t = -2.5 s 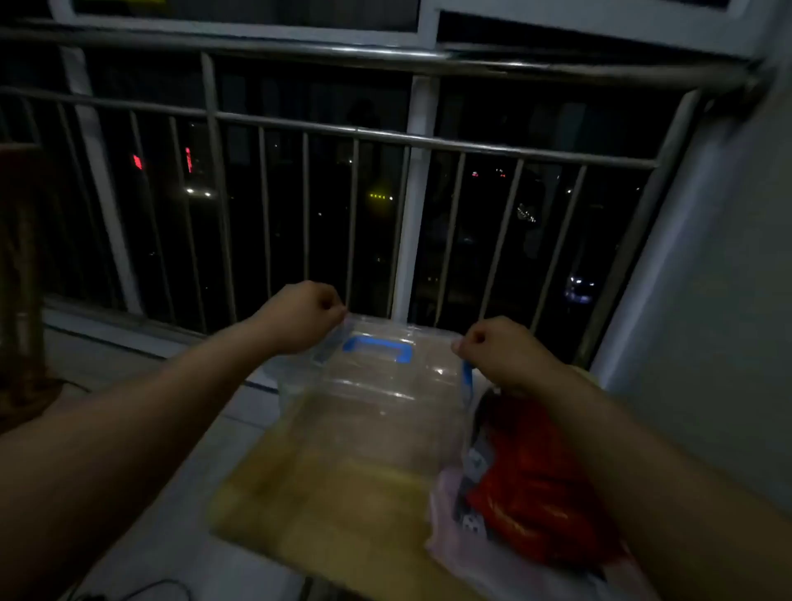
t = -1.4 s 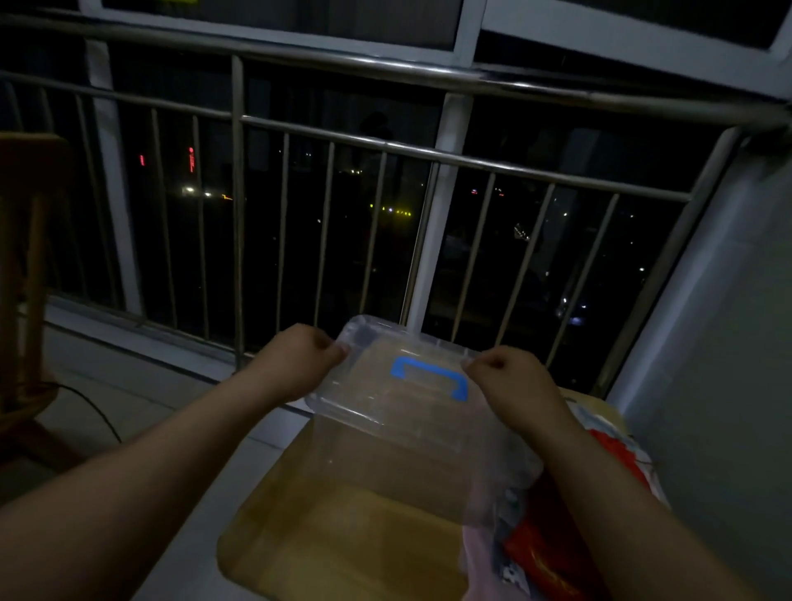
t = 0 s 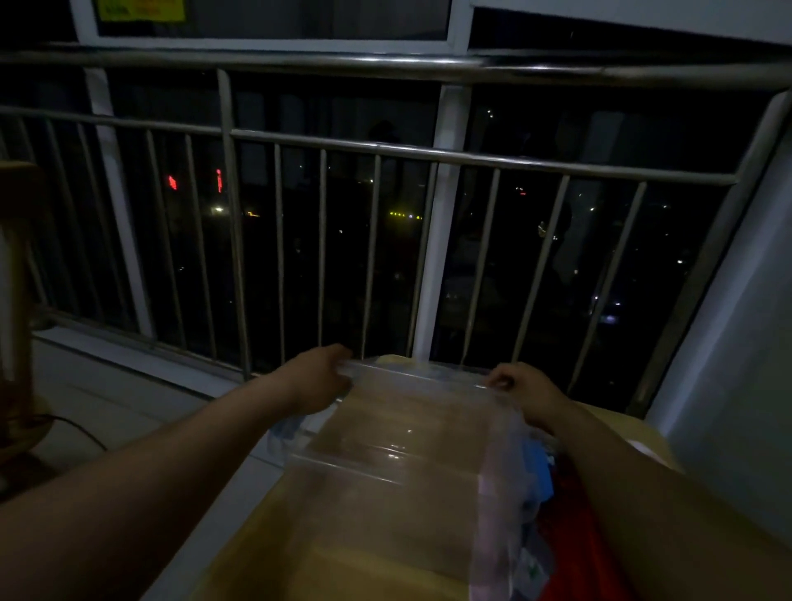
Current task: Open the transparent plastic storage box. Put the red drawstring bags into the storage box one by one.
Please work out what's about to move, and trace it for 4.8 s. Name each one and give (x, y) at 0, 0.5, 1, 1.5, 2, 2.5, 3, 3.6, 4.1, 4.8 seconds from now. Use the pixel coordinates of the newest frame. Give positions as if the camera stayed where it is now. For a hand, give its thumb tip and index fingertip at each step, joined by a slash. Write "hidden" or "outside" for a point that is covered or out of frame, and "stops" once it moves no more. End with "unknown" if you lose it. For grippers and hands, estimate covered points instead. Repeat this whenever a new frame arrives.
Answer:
transparent plastic storage box: (402, 477) (396, 481) (378, 454) (381, 481) (381, 472) stops
red drawstring bag with gold emblem: (588, 527) (588, 527) (588, 527) (588, 527) (588, 527) (676, 553) outside outside (662, 600) outside
left hand: (352, 380)/(351, 360) (324, 382)/(311, 390) (298, 441)/(284, 407) (423, 559)/(403, 525) (617, 504)/(604, 494) (614, 492)/(624, 519) (633, 505)/(649, 504) (605, 493)/(651, 502) (557, 464)/(603, 478) (620, 521)/(613, 506)
right hand: (495, 395)/(485, 394) (505, 405)/(516, 392) (414, 425)/(428, 465) (495, 464)/(490, 452) (688, 482)/(676, 486) (688, 493)/(681, 498) (674, 509)/(651, 504) (676, 512)/(654, 511) (729, 510)/(724, 520) (727, 510)/(727, 525)

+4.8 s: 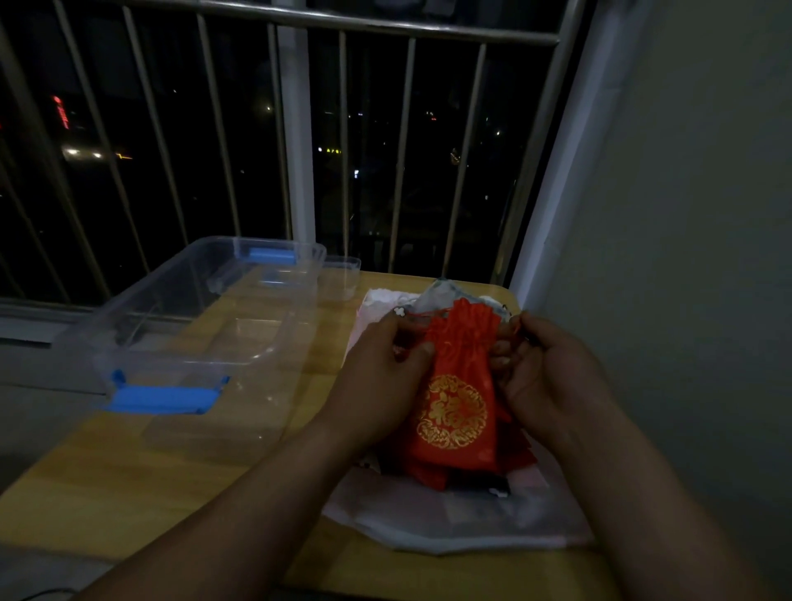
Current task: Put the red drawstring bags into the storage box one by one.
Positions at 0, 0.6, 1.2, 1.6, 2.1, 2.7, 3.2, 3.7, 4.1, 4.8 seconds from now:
red drawstring bag with gold emblem: (455, 392) (446, 385) (461, 389) (456, 420) (478, 431) (443, 427) (427, 420) (394, 461) (394, 425) (409, 418)
left hand: (431, 338)/(430, 330) (421, 321)/(430, 342) (369, 318)/(385, 314) (372, 293)/(379, 310) (463, 333)/(477, 338) (430, 292)/(450, 306) (400, 311)/(416, 315) (420, 271)/(442, 269) (417, 294)/(412, 269) (425, 335)/(426, 347)
right hand: (514, 314)/(507, 321) (510, 313)/(503, 316) (534, 318)/(548, 326) (508, 320)/(514, 327) (462, 275)/(445, 276) (433, 334)/(425, 337) (443, 331)/(429, 347) (417, 370)/(410, 379) (433, 340)/(431, 363) (440, 336)/(435, 340)

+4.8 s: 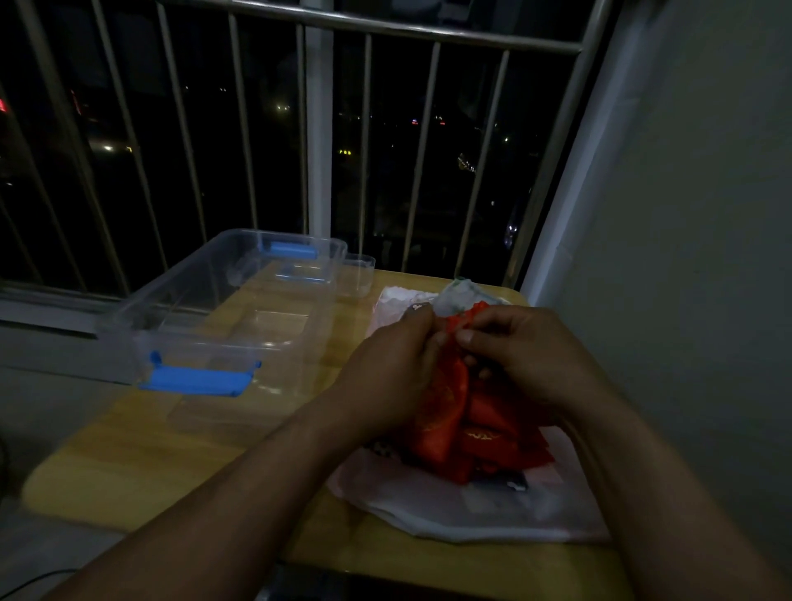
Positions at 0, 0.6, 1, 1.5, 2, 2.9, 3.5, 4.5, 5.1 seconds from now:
red drawstring bag with gold emblem: (436, 409) (452, 420) (437, 420) (432, 417) (443, 409) (451, 368) (407, 259) (230, 374) (230, 374)
left hand: (449, 331)/(450, 343) (452, 353)/(454, 346) (448, 354)/(447, 345) (442, 348)/(430, 356) (447, 336)/(442, 346) (437, 327)/(441, 342) (361, 310)/(399, 324) (465, 335)/(453, 327) (454, 339)/(464, 322)
right hand: (463, 333)/(458, 336) (458, 346)/(454, 337) (451, 343)/(445, 336) (443, 338)/(435, 337) (446, 329)/(438, 328) (465, 298)/(459, 298) (430, 254)/(416, 244) (519, 327)/(518, 349) (488, 328)/(482, 316)

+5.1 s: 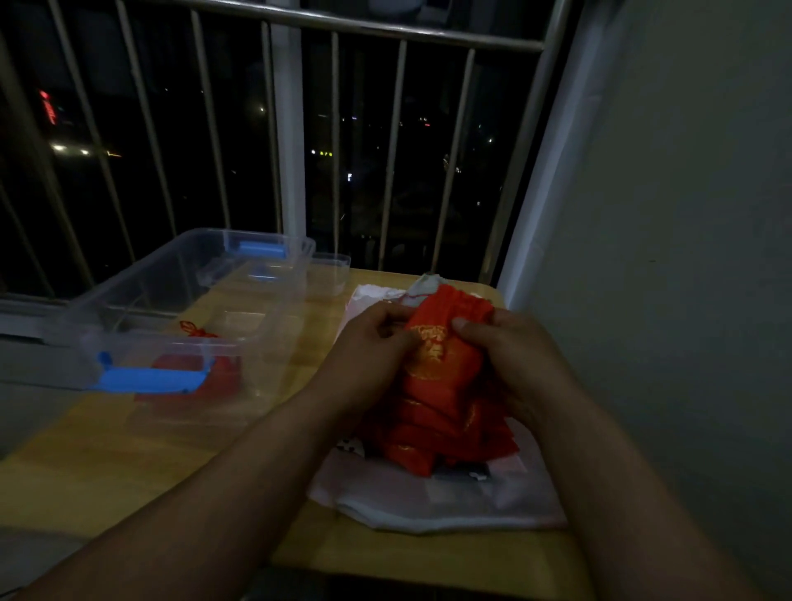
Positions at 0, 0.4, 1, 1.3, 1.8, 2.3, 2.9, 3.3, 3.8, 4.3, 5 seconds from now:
red drawstring bag with gold emblem: (443, 344) (437, 320) (408, 366) (409, 373) (413, 374) (414, 376) (404, 407) (405, 422) (400, 421) (397, 413) (392, 420)
left hand: (417, 332)/(427, 314) (414, 289)/(430, 302) (398, 305)/(413, 308) (380, 293)/(411, 304) (368, 298)/(404, 310) (346, 296)/(381, 297) (407, 294)/(403, 324) (423, 293)/(445, 328) (397, 283)/(404, 315) (372, 295)/(376, 309) (413, 298)/(426, 316)
right hand: (452, 320)/(447, 309) (440, 291)/(443, 273) (433, 304)/(422, 296) (454, 293)/(440, 295) (464, 296)/(452, 292) (473, 293)/(465, 283) (474, 280)/(466, 268) (460, 253)/(453, 246) (406, 336)/(402, 339) (415, 328)/(407, 330) (414, 327)/(400, 339)

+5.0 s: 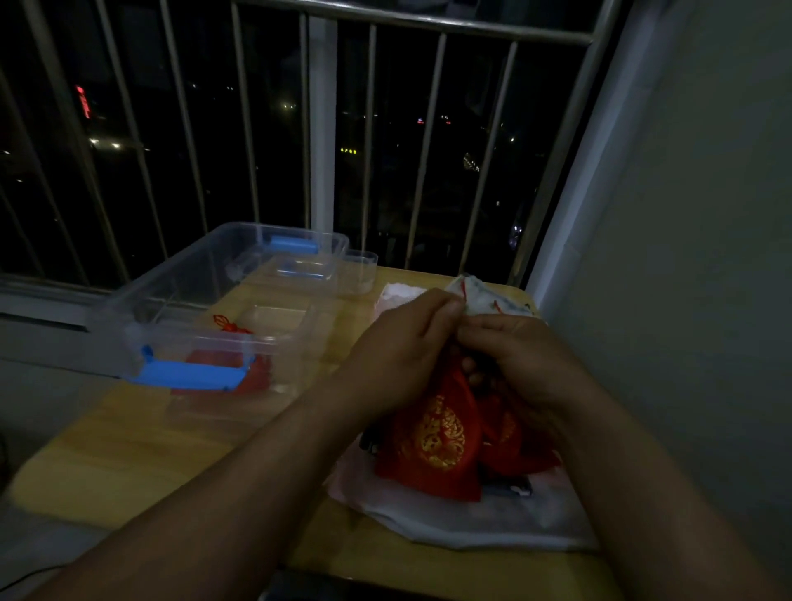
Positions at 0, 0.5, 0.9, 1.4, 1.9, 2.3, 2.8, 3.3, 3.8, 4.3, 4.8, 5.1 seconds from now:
red drawstring bag with gold emblem: (433, 427) (431, 423) (430, 420) (430, 422) (428, 426) (429, 425) (430, 423) (441, 431) (445, 429) (448, 416) (446, 392) (434, 368)
left hand: (458, 300)/(468, 319) (447, 328)/(440, 356) (438, 320)/(418, 348) (445, 342)/(440, 352) (451, 349)/(444, 335) (444, 349)/(443, 354) (440, 340)/(446, 348) (445, 344)/(444, 351) (443, 338)/(438, 350) (441, 341)/(429, 357) (451, 350)/(462, 356) (430, 321)/(439, 334)
right hand: (454, 330)/(442, 342) (455, 335)/(452, 346) (452, 337)/(447, 338) (454, 337)/(451, 340) (458, 341)/(456, 341) (453, 336)/(451, 340) (447, 329)/(438, 329) (445, 331)/(438, 333) (457, 324)/(447, 323) (469, 319)/(462, 321) (470, 303)/(463, 306) (453, 299)/(433, 306)

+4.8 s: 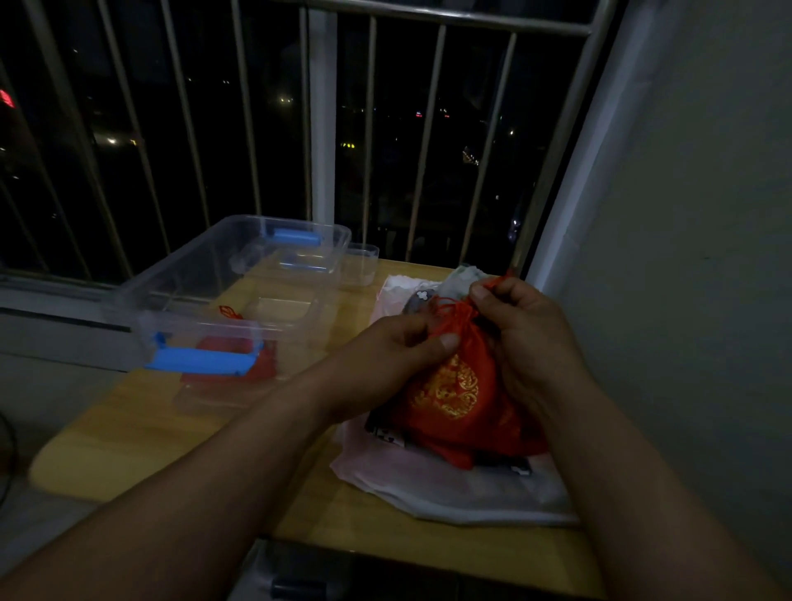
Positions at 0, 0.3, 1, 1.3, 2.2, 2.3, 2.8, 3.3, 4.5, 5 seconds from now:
red drawstring bag with gold emblem: (448, 378) (436, 355) (416, 318) (353, 202) (241, 294) stops
red drawstring bag with gold emblem: hidden hidden (396, 378) (396, 378) (464, 360) (464, 362) (463, 342) (467, 364) (458, 384) (464, 429)
left hand: (453, 336)/(464, 343) (432, 309)/(442, 321) (369, 276)/(402, 287) (398, 311)/(415, 317) (439, 324)/(433, 326) (449, 329)/(446, 331) (435, 312)/(438, 301) (438, 299)/(452, 307) (399, 290)/(413, 313) (479, 333)/(480, 345)
right hand: (471, 291)/(464, 294) (454, 287)/(435, 294) (432, 312)/(425, 324) (376, 194)/(372, 204) (514, 308)/(525, 342) (495, 323)/(507, 356) (479, 297)/(472, 307) (481, 290)/(466, 293) (517, 299)/(529, 317) (471, 280)/(453, 299)

